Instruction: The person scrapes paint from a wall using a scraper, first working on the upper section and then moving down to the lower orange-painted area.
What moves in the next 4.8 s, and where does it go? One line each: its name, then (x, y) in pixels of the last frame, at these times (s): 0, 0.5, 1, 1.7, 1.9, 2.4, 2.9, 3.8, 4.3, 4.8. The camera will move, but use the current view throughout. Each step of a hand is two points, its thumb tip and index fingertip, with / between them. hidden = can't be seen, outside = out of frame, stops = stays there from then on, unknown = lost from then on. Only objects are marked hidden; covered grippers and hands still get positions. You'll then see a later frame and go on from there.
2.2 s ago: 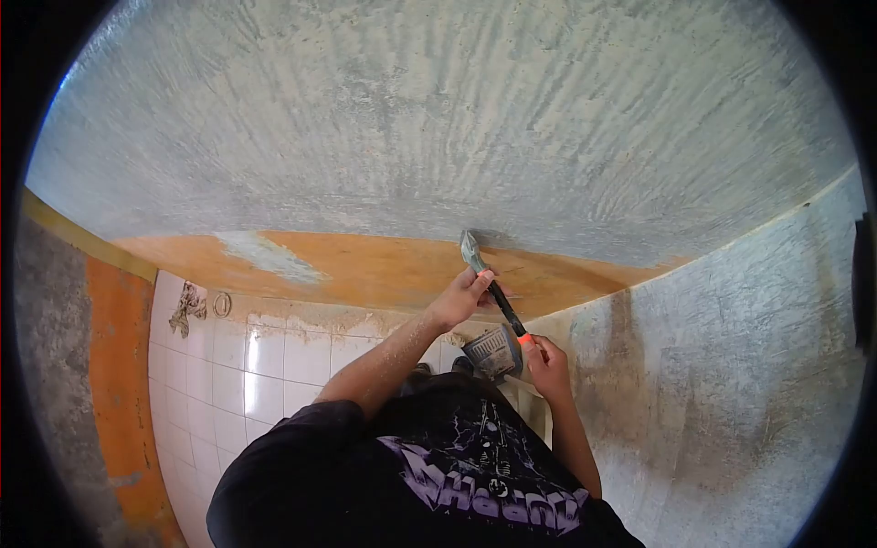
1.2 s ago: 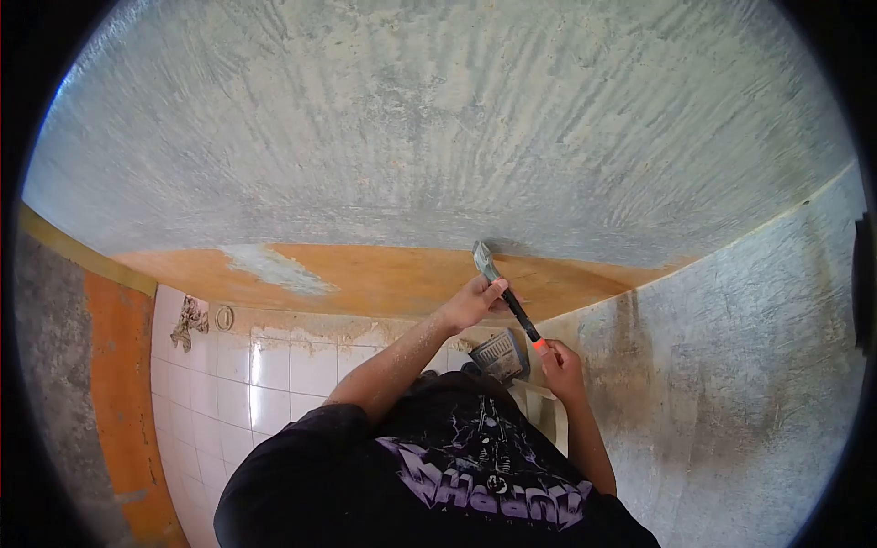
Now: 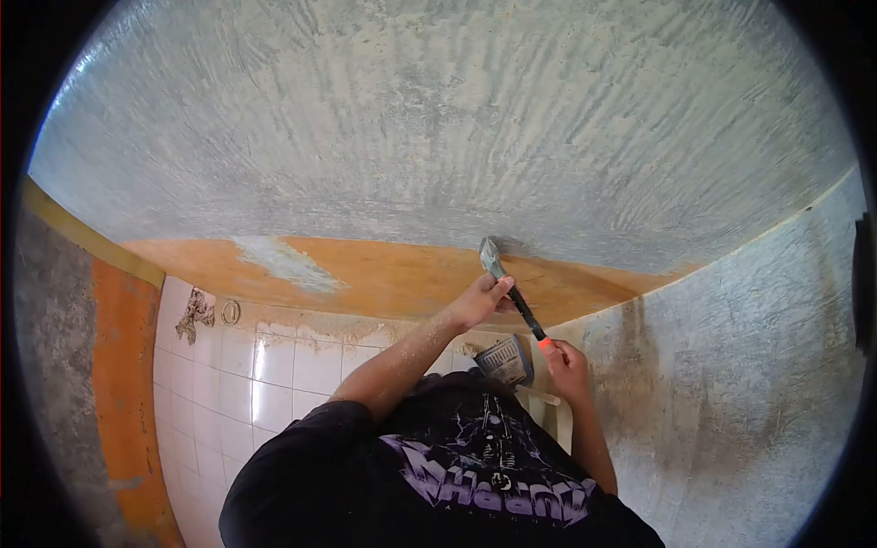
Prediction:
scraper with black and orange handle: (515, 295) (504, 296) (501, 294) (475, 291) (474, 291) (504, 303) (529, 301) (538, 301) (539, 301) (515, 292)
left hand: (510, 280)/(517, 293) (497, 277)/(507, 288) (497, 279)/(505, 290) (466, 274)/(475, 283) (467, 273)/(475, 282) (501, 287)/(505, 295) (528, 286)/(530, 290) (533, 283)/(539, 289) (534, 282)/(538, 290) (507, 275)/(513, 282)
right hand: (547, 347)/(543, 347) (535, 347)/(534, 346) (534, 348)/(531, 349) (509, 343)/(509, 344) (509, 344)/(508, 344) (532, 360)/(529, 361) (558, 348)/(550, 349) (563, 350)/(554, 353) (564, 346)/(555, 350) (550, 336)/(544, 338)

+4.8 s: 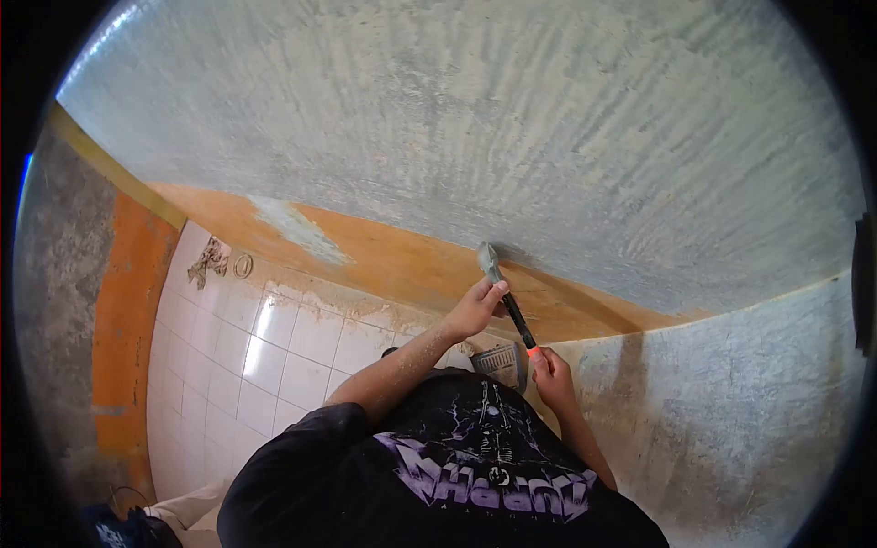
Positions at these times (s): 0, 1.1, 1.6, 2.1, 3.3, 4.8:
scraper with black and orange handle: (510, 301) (501, 303) (513, 301) (502, 304) (489, 297) (468, 287)
left hand: (502, 282)/(508, 291) (493, 283)/(503, 290) (507, 283)/(513, 291) (496, 283)/(504, 291) (480, 276)/(491, 283) (458, 264)/(468, 265)
right hand: (536, 354)/(531, 354) (525, 357)/(521, 359) (539, 355)/(532, 356) (525, 357)/(521, 358) (515, 352)/(511, 355) (499, 348)/(496, 344)

